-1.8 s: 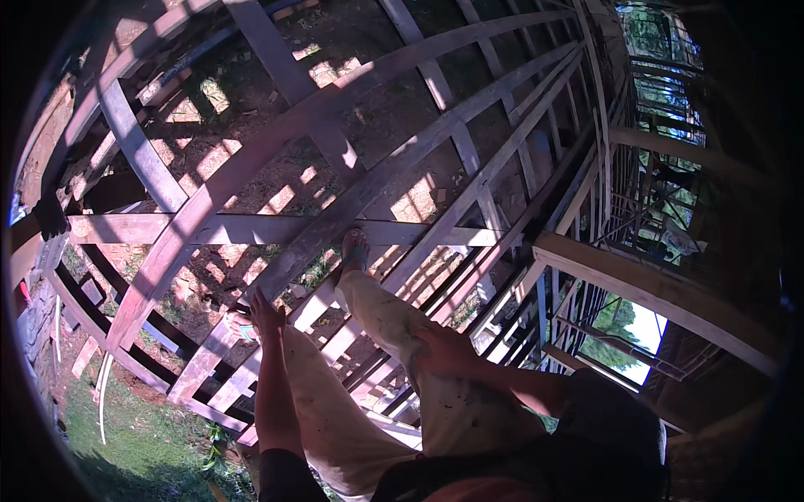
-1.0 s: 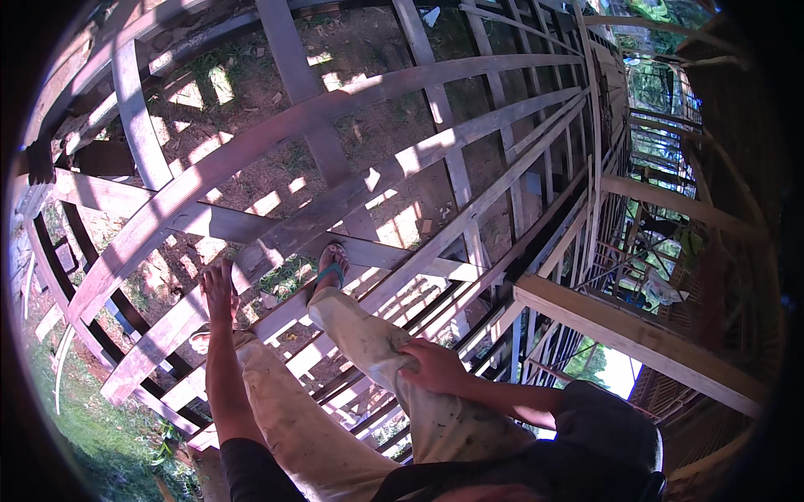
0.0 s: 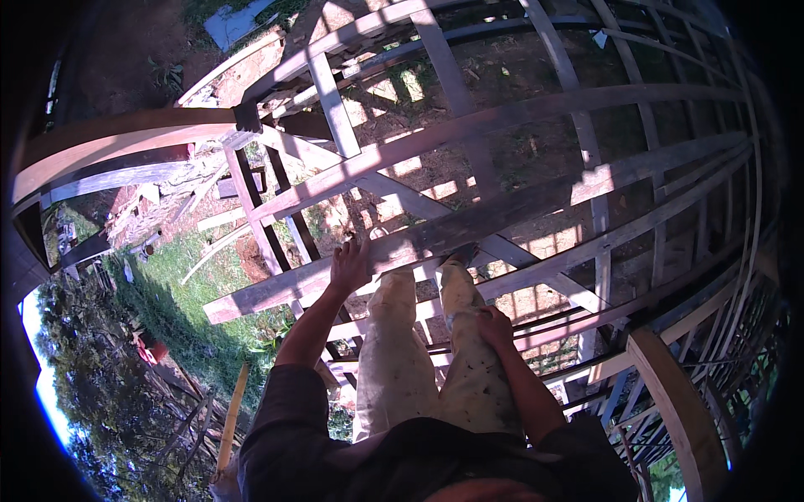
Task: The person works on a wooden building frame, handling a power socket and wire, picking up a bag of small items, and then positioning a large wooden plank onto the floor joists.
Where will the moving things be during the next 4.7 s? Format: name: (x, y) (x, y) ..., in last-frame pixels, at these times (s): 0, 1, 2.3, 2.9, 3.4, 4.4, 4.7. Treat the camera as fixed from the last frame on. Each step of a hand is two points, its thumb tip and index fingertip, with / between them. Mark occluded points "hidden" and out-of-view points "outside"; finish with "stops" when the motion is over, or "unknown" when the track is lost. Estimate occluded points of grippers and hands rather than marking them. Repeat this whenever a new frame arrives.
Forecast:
grey-brown weathered plank: (490, 216) (509, 147) (515, 157) (518, 109) (489, 66) (443, 70) (443, 70)
left hand: (368, 266)/(367, 237) (338, 192)/(343, 166) (309, 213)/(304, 180) (330, 178)/(320, 143) (328, 116)/(327, 87) (383, 100)/(376, 82) (395, 145)/(388, 133)
right hand: (478, 315)/(484, 308) (550, 194)/(547, 200) (538, 137)/(522, 129) (543, 97)/(527, 88) (518, 59)/(506, 52) (511, 100)/(513, 111) (497, 146)/(498, 152)

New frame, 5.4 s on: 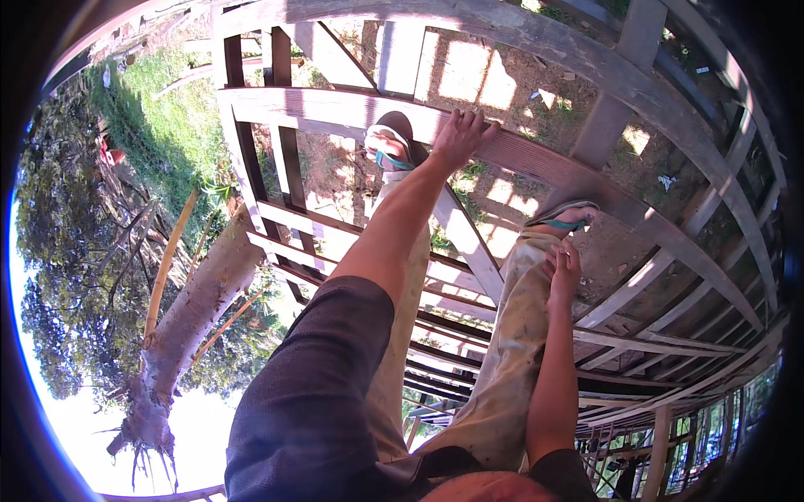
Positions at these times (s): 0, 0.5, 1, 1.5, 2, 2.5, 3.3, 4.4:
reddish grooved plank: (553, 167) (574, 147) (572, 209) (592, 193) (757, 314) stops
left hand: (474, 142)/(498, 120) (482, 110)/(513, 86) (446, 178)/(480, 132) (463, 140)/(495, 88) (483, 140)/(509, 106) (395, 365)/(410, 327) (679, 351)/(687, 310) unknown
right hand: (565, 249)/(565, 241) (626, 233)/(609, 219) (637, 240)/(628, 217) (660, 217)/(647, 195) (671, 191)/(650, 167) unknown

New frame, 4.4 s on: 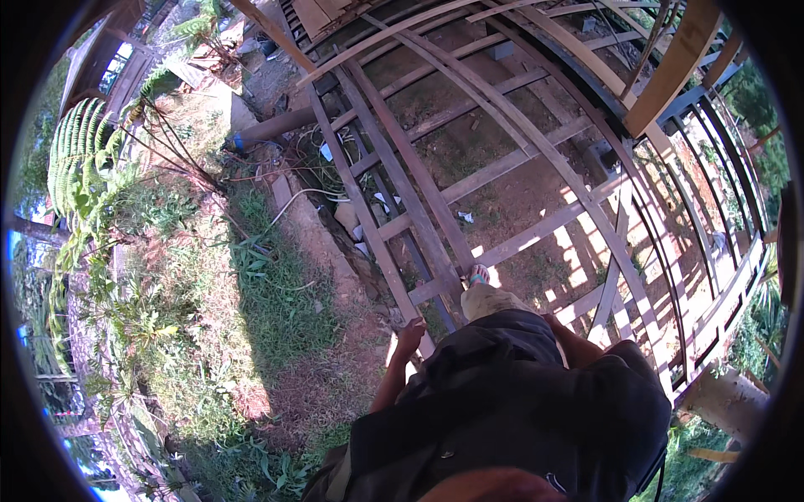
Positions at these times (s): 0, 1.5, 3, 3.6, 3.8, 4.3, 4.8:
narrow grey wooden strip: (471, 88) (471, 88) (458, 79) (448, 78) (456, 87) (441, 54) (447, 60)
left hand: (421, 329)/(422, 327) (357, 141)/(359, 142) (417, 89)/(417, 88) (425, 100)/(422, 99) (434, 103)/(430, 110) (450, 122)/(449, 132) (477, 146)/(476, 157)

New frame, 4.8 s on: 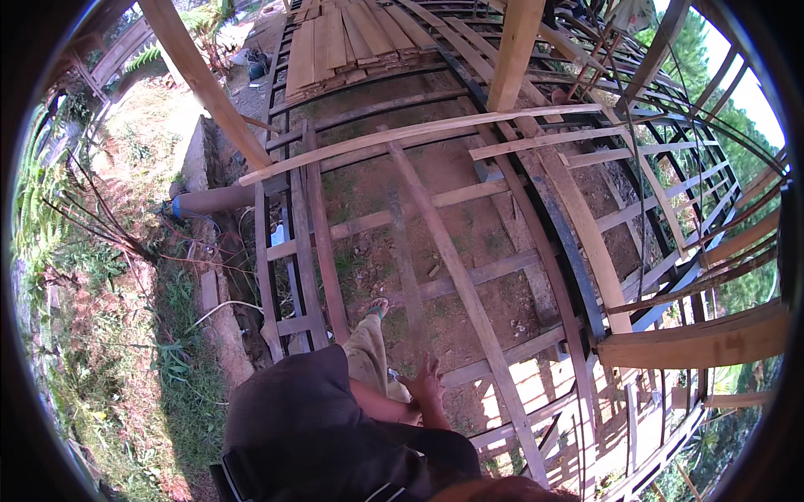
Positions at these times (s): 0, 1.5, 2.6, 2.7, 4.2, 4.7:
narrow grey wooden strip: (415, 307) outside outside outside hidden hidden
left hand: (418, 398)/(413, 401) (401, 352)/(397, 348) (452, 369)/(451, 366) (448, 377)/(447, 373) (369, 325)/(370, 315) (372, 298)/(371, 291)
right hand: (405, 381)/(435, 356) outside outside outside (444, 379)/(443, 381) (480, 319)/(494, 314)

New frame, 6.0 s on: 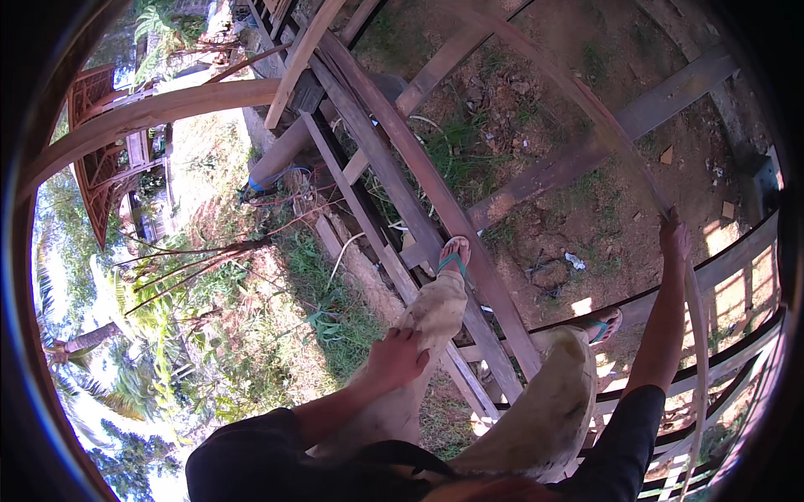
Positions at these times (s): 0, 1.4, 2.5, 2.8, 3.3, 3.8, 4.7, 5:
reddish-brown long plank: (634, 157) (540, 230) (527, 307) (527, 319) (548, 360) (548, 376) (547, 408) (547, 408)
left hand: (424, 354)/(419, 336) (367, 354)/(373, 338) (378, 314)/(383, 302) (486, 262)/(507, 252) (501, 257)/(507, 257) (487, 229)/(502, 225) (487, 253)/(500, 243) (411, 333)/(421, 321)
right hand: (666, 223)/(675, 213) (565, 307)/(589, 296) (529, 298)/(544, 300) (532, 304)/(537, 303) (572, 379)/(581, 373) (566, 373)/(563, 371) (527, 370)/(541, 368) (462, 377)/(474, 374)

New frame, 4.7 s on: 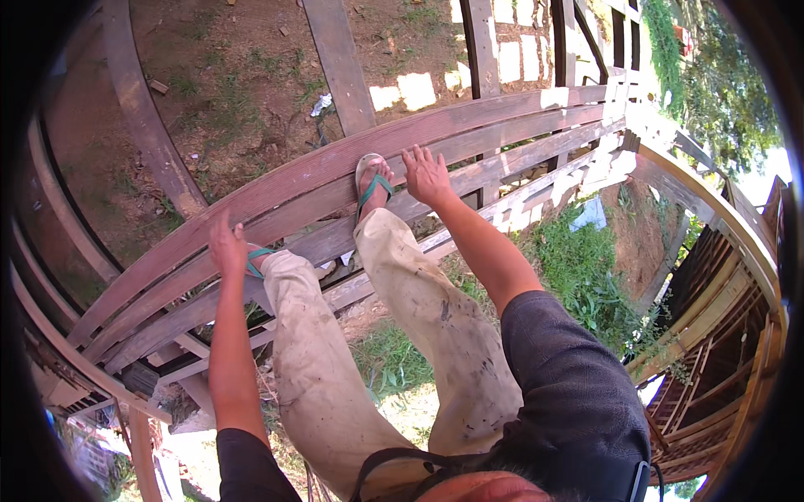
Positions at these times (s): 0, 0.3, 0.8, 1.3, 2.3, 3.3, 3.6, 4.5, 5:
left hand: (240, 230)/(229, 214) (330, 332)/(319, 316) (426, 412)/(415, 394) (342, 433)/(336, 382) unknown
right hand: (409, 171)/(409, 152) (403, 265)/(410, 243) (483, 319)/(468, 317) (527, 262)/(509, 249) (609, 48)/(586, 42) (656, 6)/(642, 3) outside unknown

